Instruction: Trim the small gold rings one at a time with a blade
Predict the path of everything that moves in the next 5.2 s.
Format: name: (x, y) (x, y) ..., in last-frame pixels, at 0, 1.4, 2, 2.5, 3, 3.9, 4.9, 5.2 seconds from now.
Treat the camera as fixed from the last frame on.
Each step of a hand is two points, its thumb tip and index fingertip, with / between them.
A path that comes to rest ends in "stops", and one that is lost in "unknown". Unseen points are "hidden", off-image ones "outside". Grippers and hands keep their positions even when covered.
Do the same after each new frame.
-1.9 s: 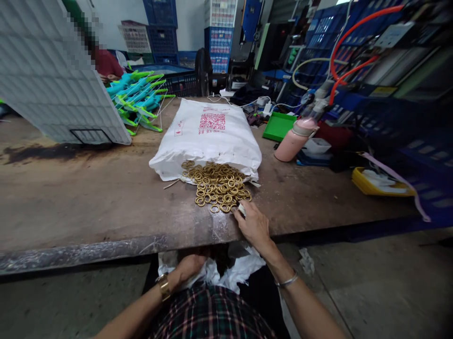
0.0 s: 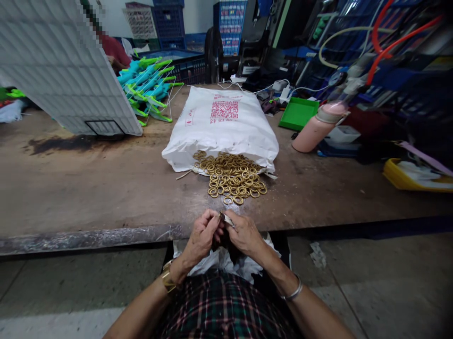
small blade with white-wrapped handle: (227, 219) (233, 205) (229, 206) (224, 214) (221, 215) (218, 217) (217, 202) (210, 194)
small gold ring: (219, 217) (206, 224) hidden hidden hidden hidden hidden hidden
small gold ring: (228, 201) (223, 206) (216, 214) (215, 213) (214, 212) (209, 214) (204, 218) (189, 229)
left hand: (221, 216)/(221, 222) (212, 208)/(212, 211) (217, 212)/(218, 220) (214, 211)/(214, 219) (213, 212)/(215, 220) (210, 211)/(212, 221) (204, 217)/(206, 228) (198, 212)/(199, 212)
right hand: (230, 225)/(223, 225) (228, 205)/(228, 203) (220, 206)/(223, 212) (223, 216)/(220, 219) (223, 220)/(218, 222) (221, 222)/(215, 220) (219, 206)/(215, 201) (215, 197)/(213, 194)

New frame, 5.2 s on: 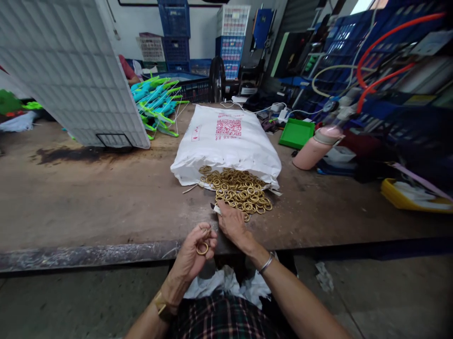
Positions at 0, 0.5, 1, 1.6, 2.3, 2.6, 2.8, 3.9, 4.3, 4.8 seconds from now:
small blade with white-wrapped handle: (217, 209) (234, 211) (229, 218) (228, 219) (221, 230) (219, 229) (218, 229) (217, 230) (221, 213) (217, 213)
small gold ring: hidden (223, 215) (216, 220) (216, 228) (214, 226) (213, 224) (212, 223) (210, 225) (214, 230) hidden
handful of gold rings: hidden (207, 239) hidden hidden hidden hidden hidden hidden (206, 251) (200, 243)
left hand: (207, 229)/(208, 229) (212, 220)/(211, 217) (214, 224)/(215, 229) (217, 226)/(216, 231) (215, 225)/(214, 231) (215, 225)/(214, 229) (215, 224)/(214, 229) (212, 227)/(212, 231) (213, 232)/(214, 239) (205, 228)/(205, 229)
right hand: (221, 213)/(219, 209) (221, 210)/(223, 214) (219, 217)/(218, 218) (219, 219)/(220, 228) (223, 234)/(218, 235) (224, 234)/(217, 233) (224, 234)/(218, 232) (222, 234)/(216, 231) (224, 216)/(222, 211) (225, 216)/(222, 214)

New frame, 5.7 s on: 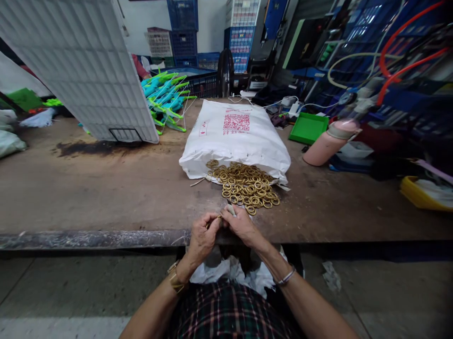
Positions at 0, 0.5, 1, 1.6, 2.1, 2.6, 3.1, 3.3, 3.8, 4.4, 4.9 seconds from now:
small blade with white-wrapped handle: (231, 210) (229, 210) (226, 219) (224, 222) (225, 196) (223, 194) (227, 212) (227, 207) (228, 211) (222, 219) (223, 216)
left hand: (221, 219)/(224, 223) (221, 219)/(220, 225) (219, 217)/(219, 222) (220, 218)/(217, 226) (214, 217)/(214, 226) (208, 216)/(208, 219) (214, 210)/(214, 215) (215, 213)/(215, 219) (217, 217)/(216, 223) (214, 216)/(213, 223) (212, 221)/(211, 229)
right hand: (221, 211)/(224, 218) (222, 210)/(222, 216) (226, 221)/(222, 225) (227, 226)/(221, 226) (230, 201)/(229, 193) (228, 197)/(227, 193) (218, 210)/(219, 212) (219, 208)/(221, 217) (220, 210)/(221, 218) (224, 223)/(218, 225) (227, 222)/(222, 218)

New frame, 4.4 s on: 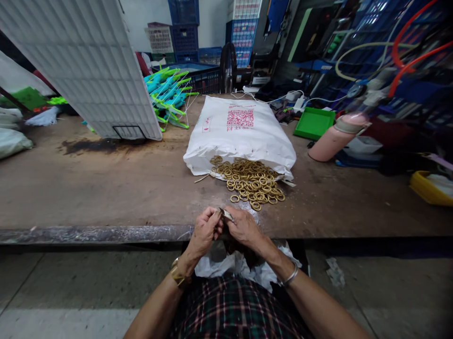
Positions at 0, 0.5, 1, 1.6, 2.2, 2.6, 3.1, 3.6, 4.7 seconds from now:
small blade with white-wrapped handle: (227, 215) (228, 211) (234, 197) (232, 209) (232, 204) (227, 215) (225, 216) (224, 215) (239, 195)
small gold ring: (234, 199) (234, 199) (229, 203) (221, 210) (220, 211) (219, 212) (219, 213) (216, 212) hidden
left hand: (220, 211)/(219, 219) (218, 216)/(217, 224) (212, 212)/(215, 210) (217, 207)/(218, 214) (220, 211)/(221, 217) (218, 211)/(219, 217) (218, 211)/(218, 220) (217, 213)/(217, 222) (212, 216)/(216, 213)
right hand: (229, 218)/(223, 221) (232, 217)/(227, 213) (235, 200)/(236, 196) (223, 208)/(223, 210) (223, 204)/(224, 212) (226, 217)/(222, 219) (227, 220)/(222, 218) (229, 221)/(223, 216) (246, 199)/(243, 196)

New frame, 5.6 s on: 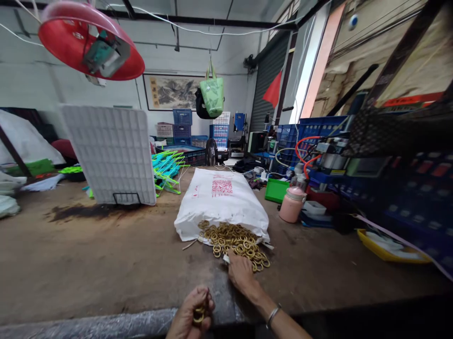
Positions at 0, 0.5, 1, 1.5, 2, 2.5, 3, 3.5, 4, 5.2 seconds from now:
small blade with white-wrapped handle: (226, 258) (235, 269) (231, 275) (230, 272) (230, 277) (222, 288) (221, 291) (249, 275) (246, 280) (228, 276)
small gold ring: hidden (224, 272) (221, 282) (220, 280) (219, 278) (216, 281) (216, 283) hidden hidden hidden
small gold ring: hidden hidden hidden hidden hidden hidden hidden (242, 272) (238, 273) (218, 284)
handful of gold rings: (199, 313) (205, 311) (210, 309) (216, 307) (212, 304) (211, 303) (209, 302) (208, 301) (212, 303) hidden
left hand: (208, 292)/(204, 294) (213, 275)/(210, 271) (222, 281)/(221, 290) (221, 280)/(220, 289) (216, 279)/(215, 289) (216, 278)/(215, 289) (216, 282)/(214, 295) (212, 280)/(213, 284) (217, 279)/(217, 283) (217, 284)/(218, 294)
right hand: (234, 262)/(229, 258) (225, 272)/(226, 278) (222, 277)/(227, 289) (222, 276)/(223, 282) (224, 277)/(222, 282) (226, 294)/(218, 292) (226, 295)/(217, 289) (245, 276)/(248, 272) (239, 277)/(239, 281) (221, 276)/(221, 285)

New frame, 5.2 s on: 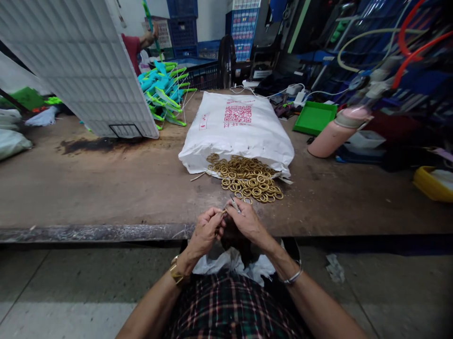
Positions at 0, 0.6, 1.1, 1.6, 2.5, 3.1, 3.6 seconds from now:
small blade with white-wrapped handle: (236, 205) (228, 216) (227, 214) (233, 208) (247, 205) (236, 206) (235, 207)
small gold ring: hidden hidden hidden hidden (239, 203) (224, 212) (226, 215)
right hand: (228, 205)/(228, 212) (230, 219)/(225, 220) (234, 220)/(226, 218) (237, 214)/(233, 210) (242, 205)/(240, 207) (228, 205)/(230, 215) (228, 208)/(229, 214)

